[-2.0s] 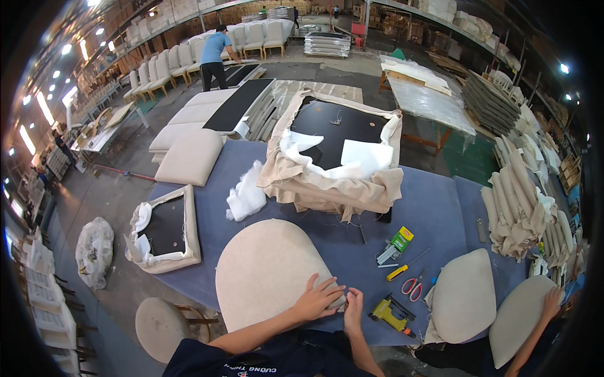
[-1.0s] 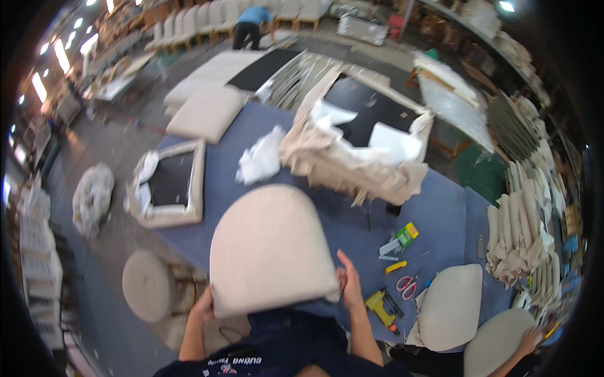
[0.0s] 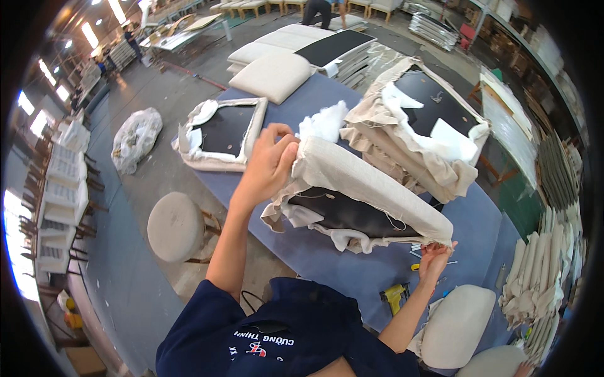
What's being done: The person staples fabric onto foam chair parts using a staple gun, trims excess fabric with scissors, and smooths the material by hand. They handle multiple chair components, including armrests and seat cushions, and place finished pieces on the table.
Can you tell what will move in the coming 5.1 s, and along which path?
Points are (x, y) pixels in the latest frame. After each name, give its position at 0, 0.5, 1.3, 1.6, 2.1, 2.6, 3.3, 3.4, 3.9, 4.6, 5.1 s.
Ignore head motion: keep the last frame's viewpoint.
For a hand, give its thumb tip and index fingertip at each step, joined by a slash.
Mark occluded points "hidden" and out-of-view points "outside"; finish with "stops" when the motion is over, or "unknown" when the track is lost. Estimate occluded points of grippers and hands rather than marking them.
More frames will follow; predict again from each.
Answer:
beige upholstered seat cushion: (357, 200) (394, 219) (404, 214) (433, 262) (413, 241) (340, 195) (334, 194) (339, 197) (343, 209) (330, 208) (319, 180)
left hand: (297, 148)/(298, 145) (413, 230)/(420, 189) (413, 182)/(416, 162) (403, 269)/(419, 228) (385, 205)/(379, 168) (236, 143)/(258, 125) (246, 144)/(254, 141) (358, 172)/(361, 151) (384, 213)/(389, 179) (330, 205)/(342, 179) (324, 189)/(334, 181)
right hand: (461, 242)/(446, 234) (424, 230)/(460, 212) (412, 207)/(421, 201) (370, 262)/(373, 266) (377, 285)/(385, 272) (417, 266)/(422, 259) (370, 205)/(381, 179) (371, 208)/(385, 180) (391, 212)/(403, 215) (329, 206)/(339, 203) (324, 196)/(333, 187)

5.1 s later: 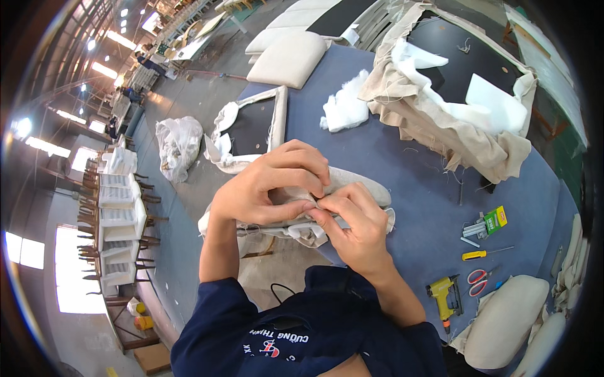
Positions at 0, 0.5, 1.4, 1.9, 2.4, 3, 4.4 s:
beige upholstered seat cushion: (300, 200) (294, 202) (302, 197) (296, 194) (302, 190) (312, 191) (275, 206)
left hand: (308, 209)/(316, 199) (308, 196)/(317, 190) (295, 212)/(315, 197) (301, 201)/(317, 189) (297, 201)/(313, 185) (293, 198)/(311, 183) (315, 166)/(323, 160)
right hand: (312, 215)/(319, 204) (308, 209)/(323, 196) (298, 222)/(305, 216) (306, 213)/(314, 207) (298, 214)/(307, 210) (295, 213)/(303, 211) (326, 165)/(334, 167)

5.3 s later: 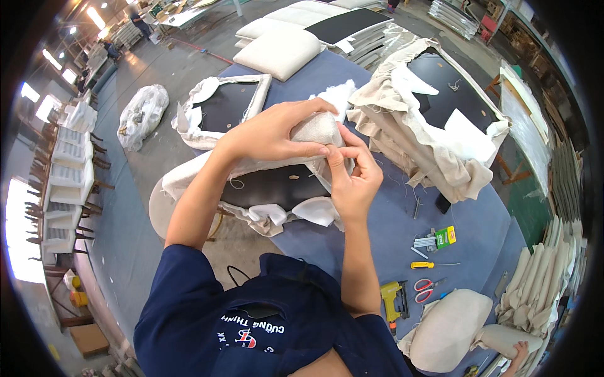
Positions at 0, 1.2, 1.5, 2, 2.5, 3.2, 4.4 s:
beige upholstered seat cushion: (264, 181) (265, 184) (266, 182) (265, 180) (266, 179) (261, 205) (231, 237)
left hand: (324, 151)/(333, 121) (318, 156)/(330, 144) (321, 154)/(331, 144) (326, 149)/(335, 135) (326, 159)/(318, 132) (281, 243)/(293, 184) (256, 268)/(250, 215)
right hand: (328, 147)/(331, 151) (319, 156)/(326, 157) (323, 151)/(329, 154) (329, 145)/(335, 151) (330, 150)/(337, 150) (286, 223)/(312, 201) (256, 257)/(263, 236)

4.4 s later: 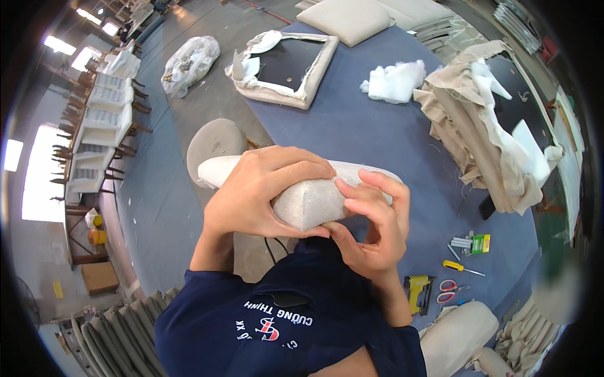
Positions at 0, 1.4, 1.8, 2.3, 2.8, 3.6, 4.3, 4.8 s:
beige upholstered seat cushion: (302, 193) (386, 206) (367, 208) (374, 200) (374, 210) (369, 206) (374, 207) (374, 202)
small blue plastic card: (474, 300) (474, 300) (474, 300) (483, 287) (503, 280) (484, 273) (470, 266) (458, 257)
left hand: (320, 233)/(330, 172) (403, 247)/(424, 214) (413, 255)/(429, 228) (419, 254)/(435, 227) (424, 261)/(437, 239) (421, 262)/(436, 240) (426, 258)/(439, 235) (425, 253)/(437, 230)
right hand: (324, 221)/(345, 199) (463, 300)/(462, 300) (460, 298)/(463, 297) (466, 282)/(467, 279) (452, 271)/(462, 261) (450, 270)/(461, 261) (453, 264)/(457, 247) (459, 253)/(464, 240)

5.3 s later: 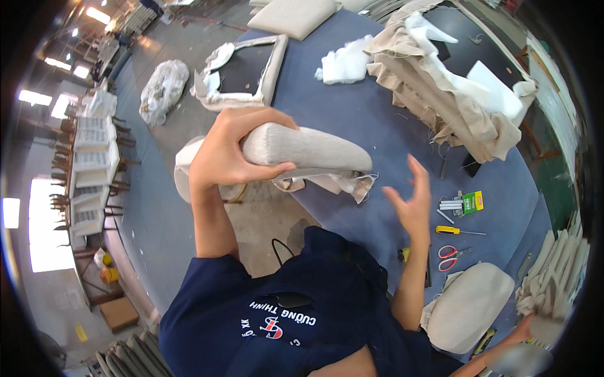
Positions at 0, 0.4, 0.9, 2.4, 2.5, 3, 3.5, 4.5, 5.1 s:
beige upholstered seat cushion: (283, 158) (288, 168) (339, 156) (339, 153) (339, 153) (338, 155) (341, 155) (347, 158) (383, 160)
left hand: (290, 170)/(294, 131) (316, 167)/(321, 128) (411, 119)/(401, 96) (398, 120)/(401, 95) (404, 120)/(400, 101) (405, 125)/(402, 101) (411, 131)/(411, 99) (422, 139)/(416, 108) (425, 142)/(419, 113)
right hand: (386, 189)/(409, 160) (331, 180)/(343, 139) (397, 144)/(425, 131) (406, 127)/(408, 134) (409, 127)/(409, 135) (411, 126)/(416, 132) (415, 127)/(420, 133) (428, 136)/(429, 129) (428, 249)/(428, 252)

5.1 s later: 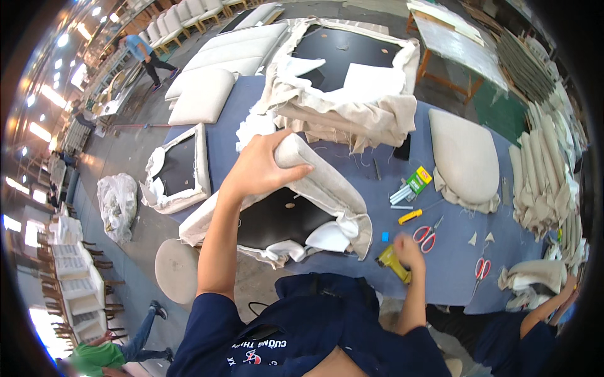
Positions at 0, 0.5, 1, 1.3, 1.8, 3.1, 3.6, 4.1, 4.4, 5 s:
beige upholstered seat cushion: (283, 203) (268, 207) (257, 209) (253, 208) (254, 206) (257, 201) (237, 235) (221, 269) (230, 289) (258, 285)
yellow staple gun: (393, 262) (386, 254) (280, 235) (259, 212) (252, 200) (376, 211) (390, 255) (390, 256) (390, 255) (358, 286)
left hand: (304, 170)/(292, 151) (299, 169)/(285, 149) (299, 169)/(289, 139) (295, 169)/(291, 148) (294, 167)/(292, 141) (276, 153)/(272, 125) (224, 213)/(227, 182) (224, 282)/(220, 240) (256, 320)/(256, 275) (305, 328)/(297, 275)
right hand: (390, 239)/(392, 240) (382, 260)/(393, 246) (330, 226)/(338, 185) (317, 214)/(326, 170) (320, 211)/(324, 168) (377, 223)/(381, 194) (393, 260)/(395, 232) (392, 262)/(394, 232) (393, 265)/(394, 234) (340, 265)/(322, 250)

